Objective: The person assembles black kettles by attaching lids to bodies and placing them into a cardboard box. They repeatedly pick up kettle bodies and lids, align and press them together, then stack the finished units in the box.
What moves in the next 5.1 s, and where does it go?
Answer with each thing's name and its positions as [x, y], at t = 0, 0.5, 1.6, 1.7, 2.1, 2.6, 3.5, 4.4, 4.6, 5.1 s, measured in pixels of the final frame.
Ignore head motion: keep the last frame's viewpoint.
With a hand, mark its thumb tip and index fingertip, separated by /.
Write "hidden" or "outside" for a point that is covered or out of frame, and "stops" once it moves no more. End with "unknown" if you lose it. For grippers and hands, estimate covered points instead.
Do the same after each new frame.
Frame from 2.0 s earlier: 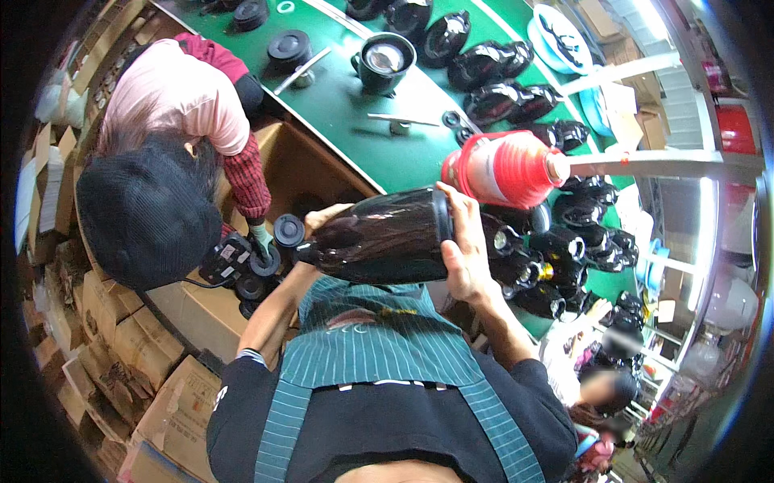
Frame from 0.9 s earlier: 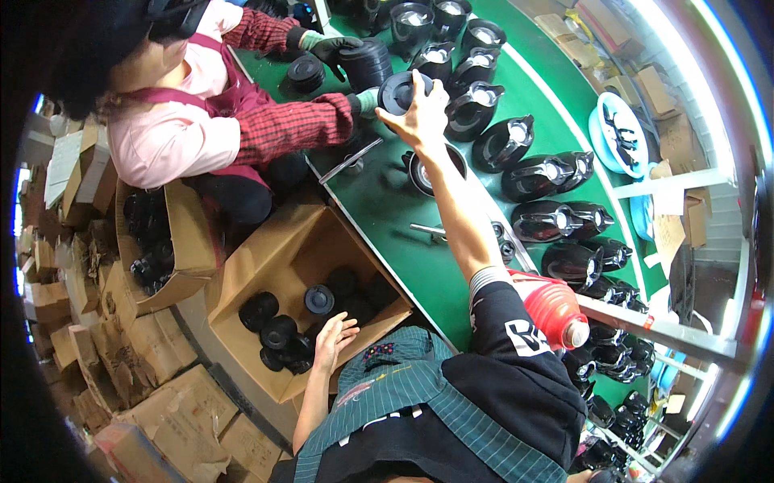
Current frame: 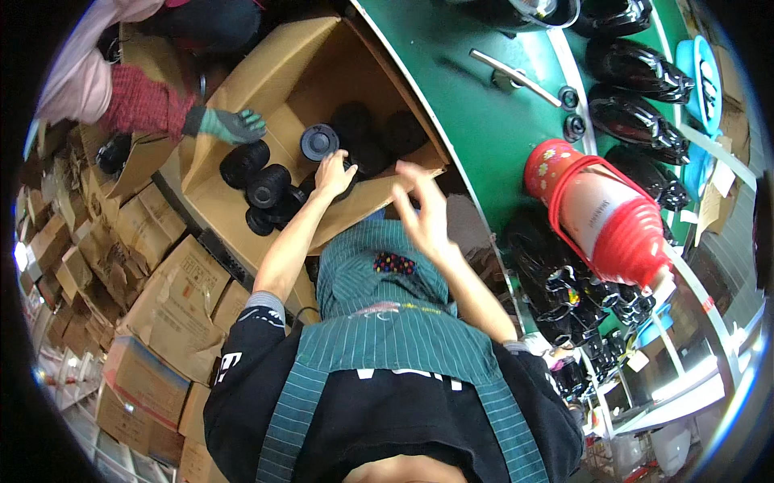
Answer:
black kettle body: [530, 12] hidden outside outside outside [488, 229] [379, 286] [367, 308] [383, 274] [362, 290]
round black lid: [342, 173] [360, 155] outside outside outside [595, 295] [447, 415] [463, 380] [474, 374] [411, 409]
left hand: [355, 168]/[346, 154] [367, 176]/[373, 135] [387, 195]/[383, 156] [385, 194]/[380, 159] [381, 204]/[383, 171] [378, 195]/[343, 133] [350, 236]/[361, 222] [320, 316]/[312, 291] [330, 241]/[289, 170] [365, 248]/[390, 224]
right hand: [394, 192]/[401, 170] [388, 231]/[399, 207] outside outside [502, 9]/outside [517, 339]/[622, 221] [398, 412]/[456, 417] [438, 405]/[495, 324] [443, 396]/[512, 319] [385, 410]/[371, 421]

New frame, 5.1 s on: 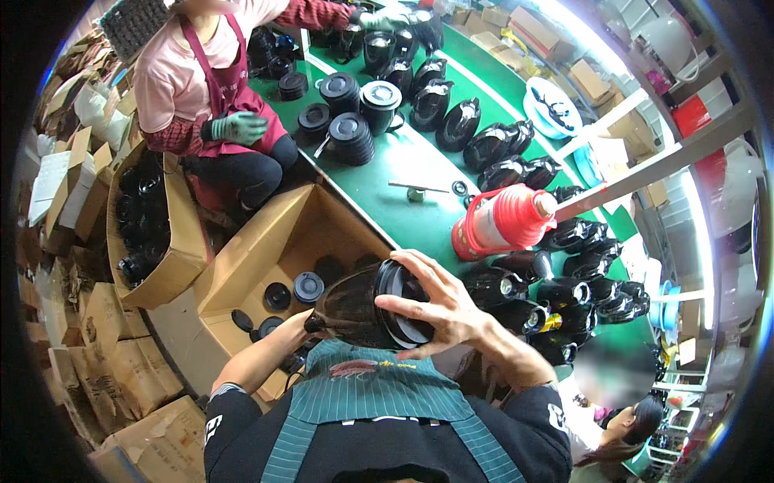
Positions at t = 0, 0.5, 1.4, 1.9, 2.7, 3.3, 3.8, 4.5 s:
black kettle body: [360, 307] [371, 287] [377, 293] [375, 298] [365, 301] [370, 294] [366, 278] [360, 293]
round black lid: [406, 304] [439, 277] [447, 284] [442, 297] [424, 299] [442, 288] [424, 276] [405, 273]
left hand: [357, 287]/[370, 278] [336, 267]/[325, 232] [339, 277]/[329, 250] [339, 276]/[341, 264] [340, 278]/[344, 269] [303, 252]/[312, 250] [332, 255]/[332, 247] [337, 286]/[342, 278]
right hand: [398, 356]/[377, 299] [432, 240]/[411, 252] [458, 271]/[431, 242] [439, 335]/[439, 256] [409, 346]/[414, 262] [450, 286]/[424, 250] [434, 270]/[427, 246] [397, 320]/[391, 234]

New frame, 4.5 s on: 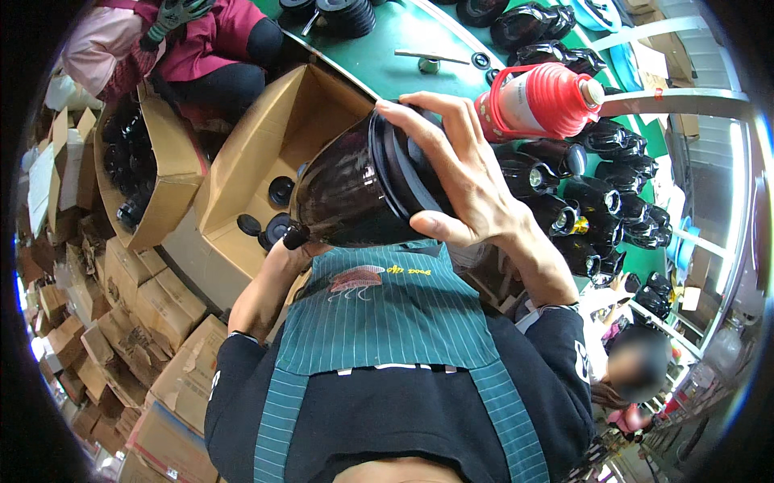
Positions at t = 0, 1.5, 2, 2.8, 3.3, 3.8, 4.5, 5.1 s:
black kettle body: [357, 187] [363, 172] [387, 147] [431, 27] outside outside [382, 7] [382, 7]
round black lid: [411, 163] [412, 128] [456, 142] [487, 19] outside outside outside outside
left hand: [333, 177]/[340, 166] [349, 200]/[369, 183] [344, 174]/[311, 112] [353, 118]/[342, 102] [354, 172]/[349, 167] [364, 167]/[358, 160] [333, 218]/[328, 217] [317, 113]/[311, 101]
right hand: [401, 232]/[388, 106] [408, 190]/[426, 120] [466, 123]/[427, 122] [461, 32]/[486, 21] [386, 7]/outside outside outside outside

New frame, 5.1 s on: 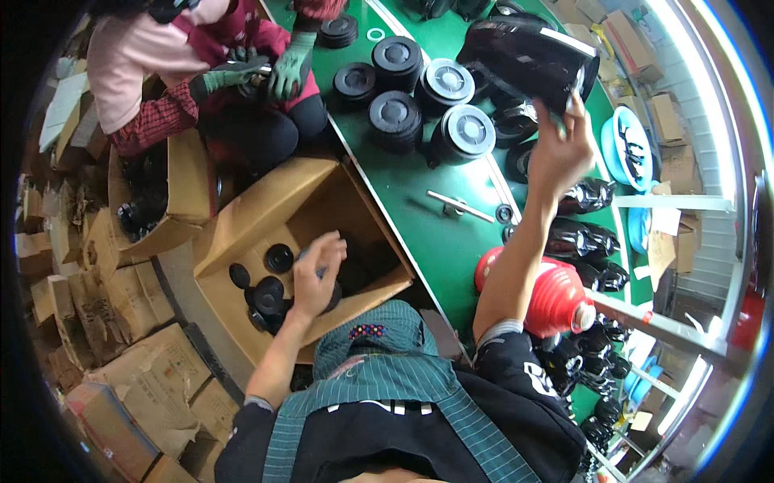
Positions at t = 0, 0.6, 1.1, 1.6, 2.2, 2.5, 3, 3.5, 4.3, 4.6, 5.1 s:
black kettle body: [527, 63] [304, 358] [296, 378] [301, 376] [267, 352] [273, 365] [270, 364] [281, 376] [305, 376] [297, 367] [320, 361]
round black lid: hidden [317, 299] [350, 274] [350, 276] [276, 353] [285, 386] [310, 379] [314, 408] [367, 365] [346, 404] [381, 346]
left hand: [336, 255]/[334, 237] [286, 348]/[284, 335] [293, 388]/[287, 377] [295, 391]/[287, 378] [270, 341]/[273, 320] [267, 337]/[268, 321] [255, 335]/[251, 322] [267, 336]/[269, 323] [272, 364]/[275, 354] [279, 330]/[287, 324] [288, 354]/[293, 342]
right hand: [535, 103]/[559, 93] [348, 356]/[358, 354] [363, 288]/[355, 258] [357, 285]/[347, 256] [303, 387]/[282, 308] [313, 412]/[284, 340] [323, 398]/[327, 318] [330, 430]/[339, 343] [361, 334]/[338, 329] [350, 414]/[352, 350] [371, 324]/[354, 318]

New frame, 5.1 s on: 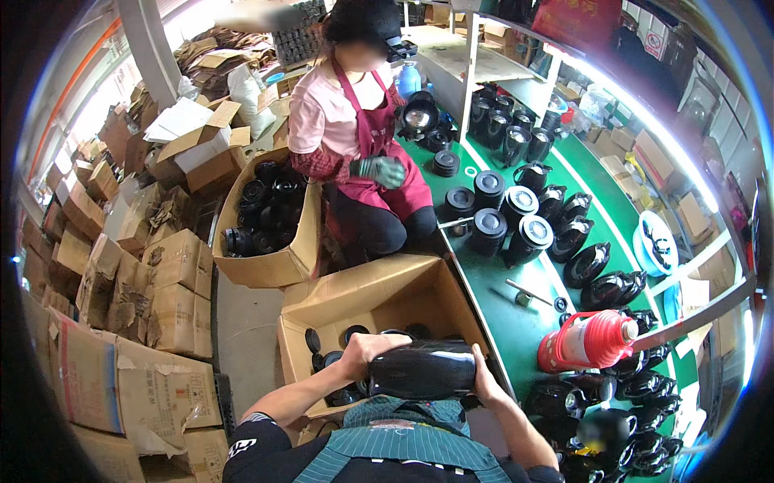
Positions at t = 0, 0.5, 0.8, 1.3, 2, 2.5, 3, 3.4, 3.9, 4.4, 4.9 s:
black kettle body: [421, 369] [421, 367] [420, 367] [407, 351] [425, 339] [489, 266] [493, 259] stops
black kettle body: hidden hidden hidden hidden hidden hidden [524, 145] [524, 145] [519, 146] [550, 116] [387, 304]
round black lid: [473, 368] [479, 362] [477, 369] [466, 349] [480, 332] [497, 260] [499, 254] stops
left hand: [397, 355]/[407, 344] [392, 357]/[398, 344] [397, 357]/[402, 336] [383, 331]/[390, 321] [396, 323]/[400, 312] [413, 326]/[413, 317] [434, 335]/[435, 333] [429, 332]/[426, 331] [377, 415]/[371, 413] [410, 301]/[407, 299] [342, 328]/[354, 325]
right hand: [469, 347]/[448, 354] [483, 370]/[478, 330] [481, 351]/[459, 341] [454, 385]/[477, 312] [471, 344]/[477, 306] [475, 277]/[498, 242] [476, 271]/[497, 233] [513, 174]/[522, 164] [510, 146]/[511, 144] [545, 126]/[552, 123] [422, 335]/[427, 321]

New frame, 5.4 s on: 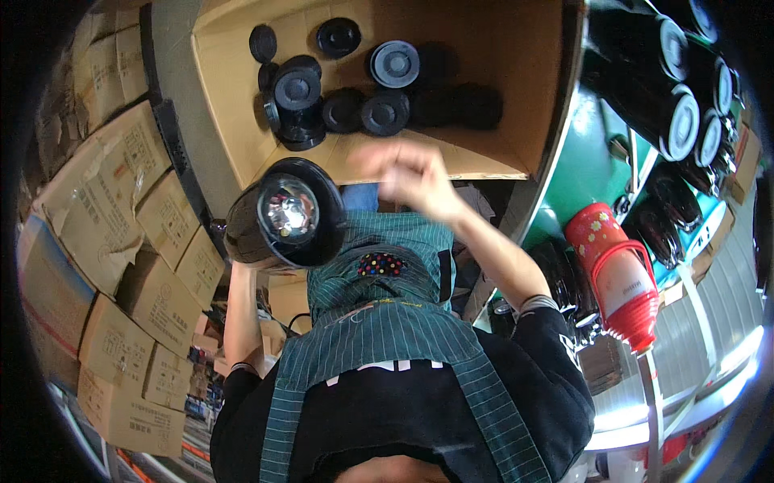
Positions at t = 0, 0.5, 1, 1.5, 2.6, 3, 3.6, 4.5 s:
black kettle body: [285, 214] [270, 233] [287, 246] [345, 304] [380, 356] [388, 387] [378, 422] [342, 422]
round black lid: [385, 112] [393, 109] [367, 237] [472, 318] [539, 245] [530, 294] [529, 390] [491, 397]
left hand: [249, 215]/[267, 200] [240, 237]/[254, 218] [265, 187]/[287, 159] [306, 167]/[336, 146] [282, 250]/[275, 225] [324, 282]/[311, 268] [333, 249]/[340, 207] [296, 234]/[291, 224]
right hand: [371, 188]/[367, 167] [366, 120]/[412, 91] [356, 326]/[345, 171] [401, 373]/[504, 299] [557, 297]/[530, 224] [561, 340]/[558, 243] [506, 451]/[582, 349] [453, 443]/[562, 377]

